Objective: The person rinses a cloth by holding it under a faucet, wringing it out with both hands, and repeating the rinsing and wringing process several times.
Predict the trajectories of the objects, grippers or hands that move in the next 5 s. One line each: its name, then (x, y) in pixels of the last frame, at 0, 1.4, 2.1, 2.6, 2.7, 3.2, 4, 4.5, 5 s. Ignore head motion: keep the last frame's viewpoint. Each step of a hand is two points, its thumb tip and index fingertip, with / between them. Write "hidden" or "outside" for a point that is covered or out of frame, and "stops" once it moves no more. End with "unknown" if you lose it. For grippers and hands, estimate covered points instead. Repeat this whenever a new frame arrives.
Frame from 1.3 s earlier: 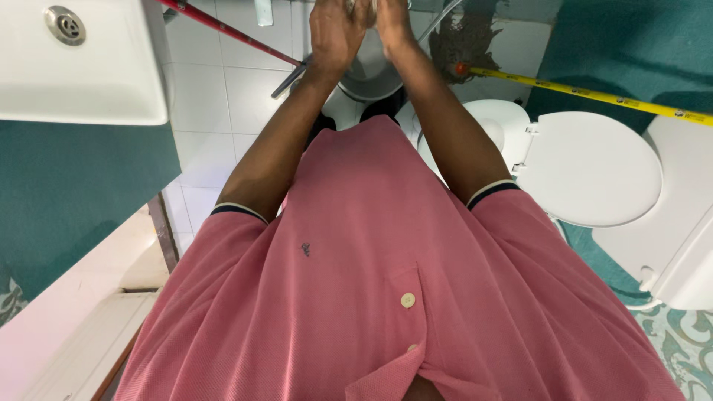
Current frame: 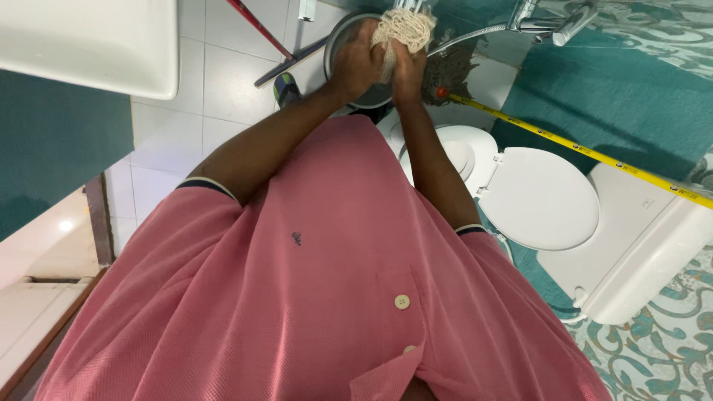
beige mesh cloth: (402, 33) hidden (388, 78) (379, 111) (377, 117) (292, 158) (199, 69) (137, 10) (106, 10)

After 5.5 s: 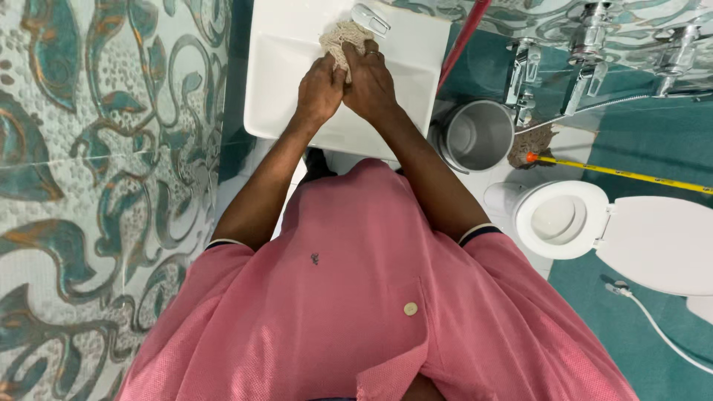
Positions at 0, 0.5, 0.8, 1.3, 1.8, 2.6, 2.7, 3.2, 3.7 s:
beige mesh cloth: (344, 42) (353, 42) (347, 50) (358, 73) (371, 73) (372, 61) (368, 56) (362, 67) (360, 64)
left hand: (342, 66)/(336, 61) (346, 75)/(339, 52) (339, 78)/(333, 56) (352, 87)/(344, 66) (362, 74)/(354, 54) (354, 89)/(355, 57) (352, 90)/(352, 60) (358, 89)/(347, 66) (351, 92)/(347, 63)
right hand: (341, 79)/(347, 42) (354, 87)/(362, 44) (346, 84)/(352, 48) (354, 94)/(371, 59) (362, 87)/(371, 61) (365, 89)/(374, 59) (364, 91)/(371, 65) (364, 90)/(364, 53) (365, 88)/(367, 55)

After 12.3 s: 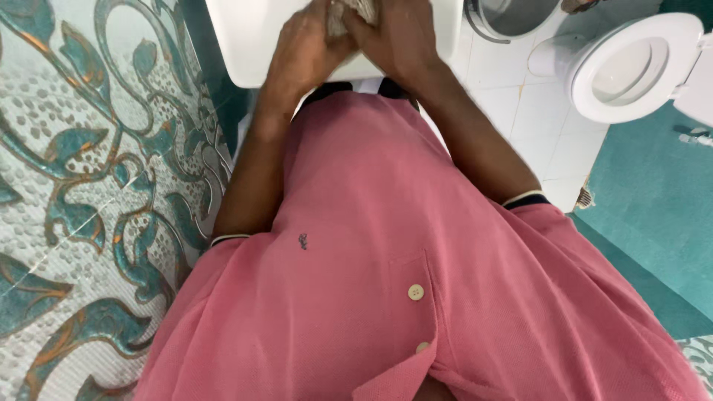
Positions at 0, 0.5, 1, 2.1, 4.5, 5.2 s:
beige mesh cloth: (354, 11) outside outside hidden outside (448, 61)
left hand: (355, 38)/(337, 8) (333, 19)/(319, 12) (324, 36)/(309, 37) unknown

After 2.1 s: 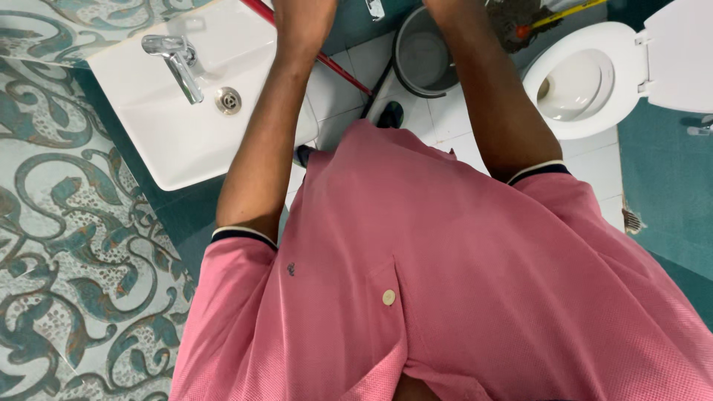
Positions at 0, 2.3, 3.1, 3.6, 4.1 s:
beige mesh cloth: hidden (367, 39) (421, 97) (426, 120) (451, 41)

